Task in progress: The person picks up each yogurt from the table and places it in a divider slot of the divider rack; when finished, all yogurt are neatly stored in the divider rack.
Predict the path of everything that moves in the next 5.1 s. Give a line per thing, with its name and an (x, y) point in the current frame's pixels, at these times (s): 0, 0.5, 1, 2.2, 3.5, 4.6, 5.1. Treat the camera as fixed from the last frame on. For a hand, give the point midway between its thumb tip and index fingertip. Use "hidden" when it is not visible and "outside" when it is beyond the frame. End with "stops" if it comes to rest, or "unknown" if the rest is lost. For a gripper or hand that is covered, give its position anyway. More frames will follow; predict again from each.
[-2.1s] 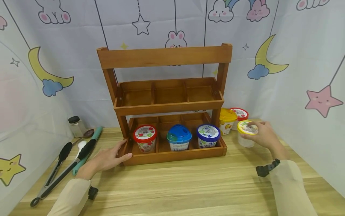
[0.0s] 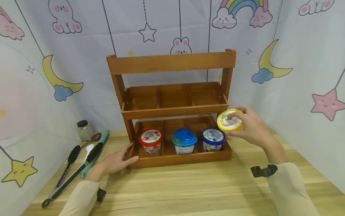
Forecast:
white yogurt cup with yellow-rimmed flat lid: (230, 122) (210, 120) (184, 108) (146, 94) (141, 97) stops
right hand: (223, 125) (204, 122) (183, 111) (146, 104) (137, 102) (160, 106) (171, 114)

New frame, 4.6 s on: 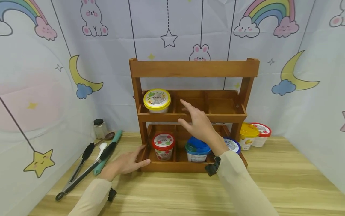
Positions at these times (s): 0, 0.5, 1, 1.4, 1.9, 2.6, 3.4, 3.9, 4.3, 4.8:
right hand: (176, 110) (187, 120) (199, 119) (212, 120) (234, 116) (245, 121) (241, 132) (242, 135) stops

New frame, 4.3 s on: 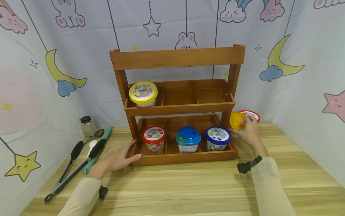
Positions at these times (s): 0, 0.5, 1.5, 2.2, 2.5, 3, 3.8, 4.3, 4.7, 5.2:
yogurt cup with yellow domed lid: (238, 124) (238, 124) (245, 109) (249, 99) (247, 95) (237, 93) (215, 89) (198, 88) (189, 88) (185, 90)
right hand: (232, 127) (232, 126) (237, 114) (239, 108) (236, 105) (227, 105) (209, 101) (193, 99) (186, 96) (183, 95)

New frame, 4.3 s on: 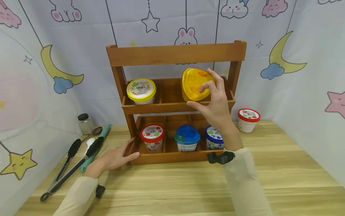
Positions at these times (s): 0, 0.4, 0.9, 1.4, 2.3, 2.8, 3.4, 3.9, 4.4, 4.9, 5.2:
yogurt cup with yellow domed lid: (197, 85) (189, 85) (184, 87) stops
right hand: (192, 96) (185, 94) (183, 93) (185, 92) (187, 94) (191, 95) (200, 106) (208, 111) (225, 105) (238, 105) (240, 109)

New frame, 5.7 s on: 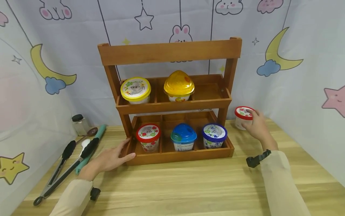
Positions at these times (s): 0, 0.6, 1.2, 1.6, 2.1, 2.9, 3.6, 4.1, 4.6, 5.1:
white yogurt cup with red-rimmed lid: (244, 118) (244, 117) (244, 117) (242, 119) (242, 119) (246, 109) (254, 93) (249, 88) (235, 85) (225, 84)
right hand: (240, 115) (240, 121) (240, 124) (239, 124) (239, 121) (244, 110) (252, 97) (248, 93) (235, 94) (224, 95)

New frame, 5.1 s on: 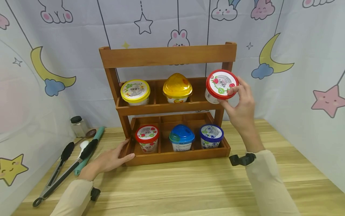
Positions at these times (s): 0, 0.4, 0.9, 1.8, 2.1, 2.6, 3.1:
white yogurt cup with red-rimmed lid: (221, 86) (218, 85) (215, 88) (214, 88) (210, 88) stops
right hand: (221, 96) (218, 98) (214, 100) (213, 99) (209, 99) (207, 97) (207, 96)

